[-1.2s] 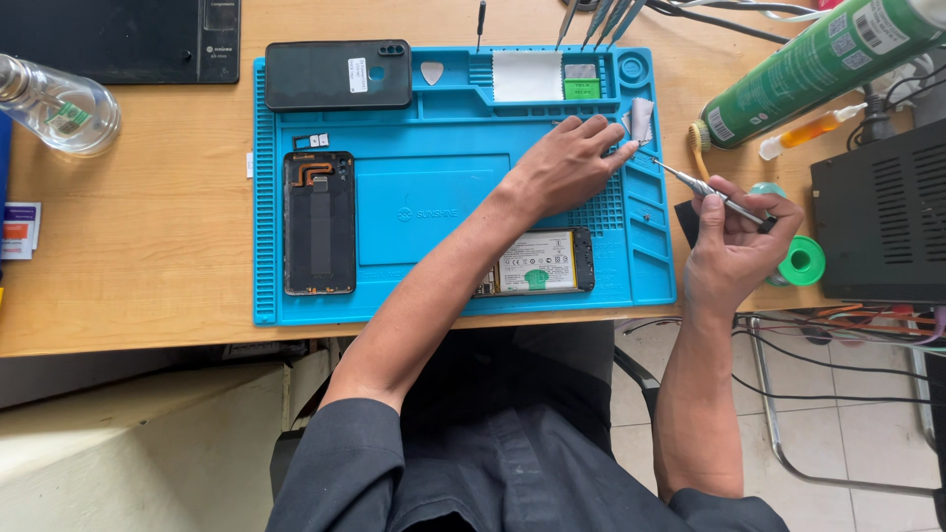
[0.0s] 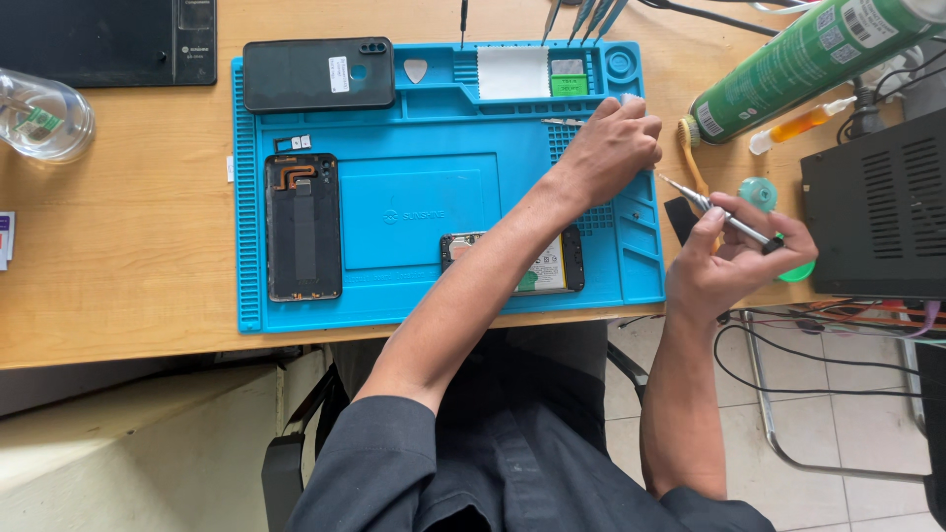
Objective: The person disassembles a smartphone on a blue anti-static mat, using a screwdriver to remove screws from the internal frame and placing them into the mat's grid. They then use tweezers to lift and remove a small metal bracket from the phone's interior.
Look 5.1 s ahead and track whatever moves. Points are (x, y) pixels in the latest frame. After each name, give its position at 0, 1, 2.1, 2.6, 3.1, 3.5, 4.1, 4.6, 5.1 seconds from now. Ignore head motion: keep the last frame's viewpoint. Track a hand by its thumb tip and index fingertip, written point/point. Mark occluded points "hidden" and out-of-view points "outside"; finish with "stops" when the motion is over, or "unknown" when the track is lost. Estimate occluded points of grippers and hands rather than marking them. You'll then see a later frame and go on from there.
silver precision screwdriver: (723, 216) (589, 247) outside outside (562, 10) stops
long metal tweezers: (551, 18) (551, 18) (551, 18) (551, 18) (551, 18) outside (519, 360) (487, 363) (492, 361)
left hand: (658, 159)/(639, 167) (469, 317)/(436, 232) (474, 304)/(441, 230) (473, 304)/(442, 232) (472, 303)/(442, 233) (481, 333)/(444, 233) (477, 336)/(446, 233) (476, 335)/(447, 235) (473, 318)/(449, 240)
right hand: (723, 214)/(767, 222) (577, 285)/(664, 229) (576, 12)/(582, 6) (565, 8)/(577, 12) (526, 12)/outside (555, 7)/outside (492, 319)/(499, 316) (472, 325)/(480, 325) (475, 324)/(483, 329)

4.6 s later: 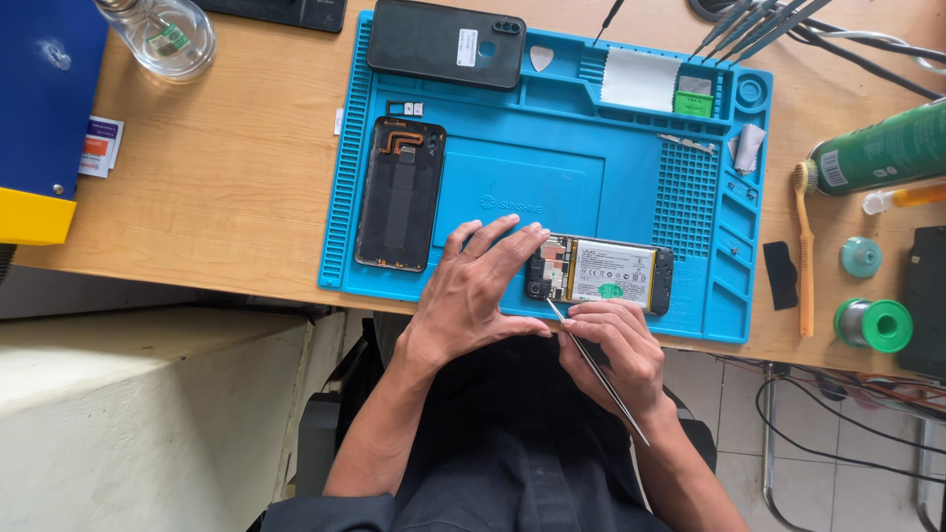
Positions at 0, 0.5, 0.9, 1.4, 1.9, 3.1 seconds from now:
long metal tweezers: (599, 374) (603, 372) (599, 369) (613, 365) (630, 374) (637, 373)
small black phone bracket: (535, 270) (535, 270) (535, 270) (538, 270) (496, 177) (533, 120)
left hand: (550, 337)/(547, 232) (552, 320)/(546, 237) (547, 302)/(548, 241) (546, 300)/(554, 239) (505, 211)/(519, 135) (500, 134)/(513, 140)
right hand: (556, 328)/(565, 329) (559, 327)/(566, 333) (559, 325)/(564, 327) (570, 320)/(575, 318) (578, 322)/(584, 320) (576, 322)/(584, 320)

